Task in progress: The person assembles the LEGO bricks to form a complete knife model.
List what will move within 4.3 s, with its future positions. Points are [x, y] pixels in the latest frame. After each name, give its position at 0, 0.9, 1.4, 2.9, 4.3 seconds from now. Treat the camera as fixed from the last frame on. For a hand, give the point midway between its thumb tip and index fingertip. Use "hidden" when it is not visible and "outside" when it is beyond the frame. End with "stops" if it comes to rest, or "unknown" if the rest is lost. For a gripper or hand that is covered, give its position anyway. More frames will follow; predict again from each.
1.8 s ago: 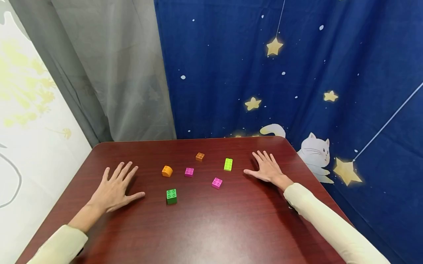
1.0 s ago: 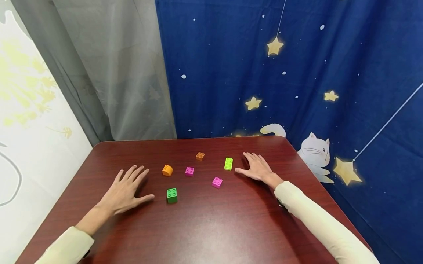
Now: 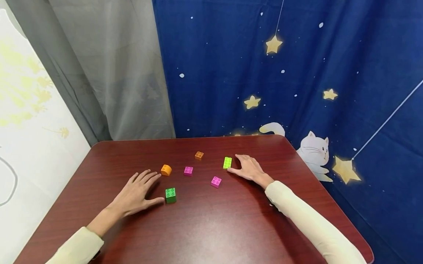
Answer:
left hand: [158, 188] [168, 196] [167, 197] [169, 194] [169, 193]
right hand: [228, 162] [223, 161] [222, 162] [227, 164] [216, 166]

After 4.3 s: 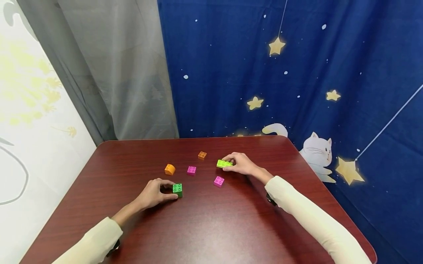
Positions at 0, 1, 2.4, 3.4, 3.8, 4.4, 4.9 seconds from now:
lime green long brick: [225, 164] [193, 176] [176, 187] stops
right hand: [219, 166] [188, 179] [169, 189] stops

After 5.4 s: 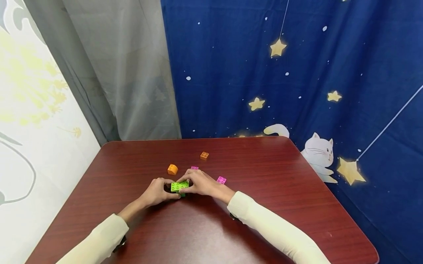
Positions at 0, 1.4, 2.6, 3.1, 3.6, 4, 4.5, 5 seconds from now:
pink square brick: [221, 180] [221, 180] [221, 180] [221, 180] [221, 181] [220, 181] [213, 178] [202, 174]
right hand: [174, 189] [174, 183] [200, 178] [211, 180] [215, 182] [215, 182] [208, 179] [197, 175]

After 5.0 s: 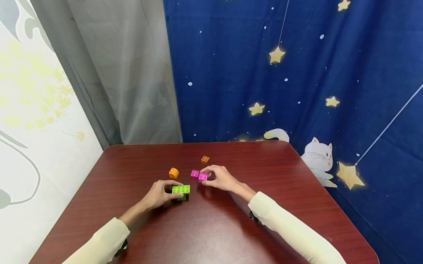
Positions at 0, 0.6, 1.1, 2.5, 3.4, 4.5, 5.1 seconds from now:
pink square brick: [203, 177] [190, 178] [183, 183] [181, 186] stops
right hand: [198, 178] [184, 180] [178, 185] [175, 188] [175, 186] [185, 181] [194, 174]

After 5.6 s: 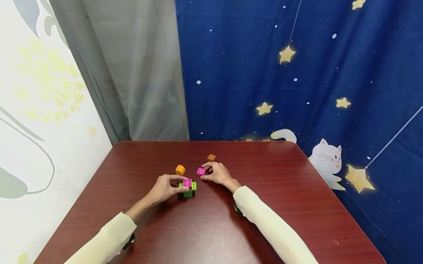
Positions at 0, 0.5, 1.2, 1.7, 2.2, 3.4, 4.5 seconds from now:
pink square brick: [201, 172] [202, 172] [203, 173] [202, 173] [195, 174] [188, 179] [187, 181]
right hand: [197, 173] [198, 173] [200, 174] [198, 174] [191, 175] [182, 182] [180, 183]

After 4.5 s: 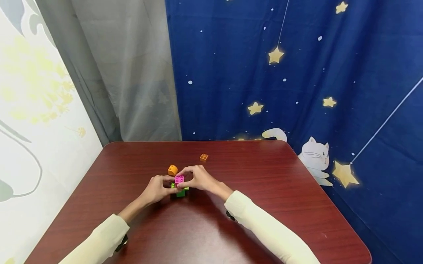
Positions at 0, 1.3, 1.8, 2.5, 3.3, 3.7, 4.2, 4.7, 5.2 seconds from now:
brownish orange square brick: [204, 158] [204, 158] [204, 158] [204, 158] [204, 158] [204, 158] [203, 157] [205, 163] [203, 167]
right hand: [173, 182] [177, 183] [176, 183] [190, 172] [204, 159] [202, 157] [199, 159] [202, 165] [200, 169]

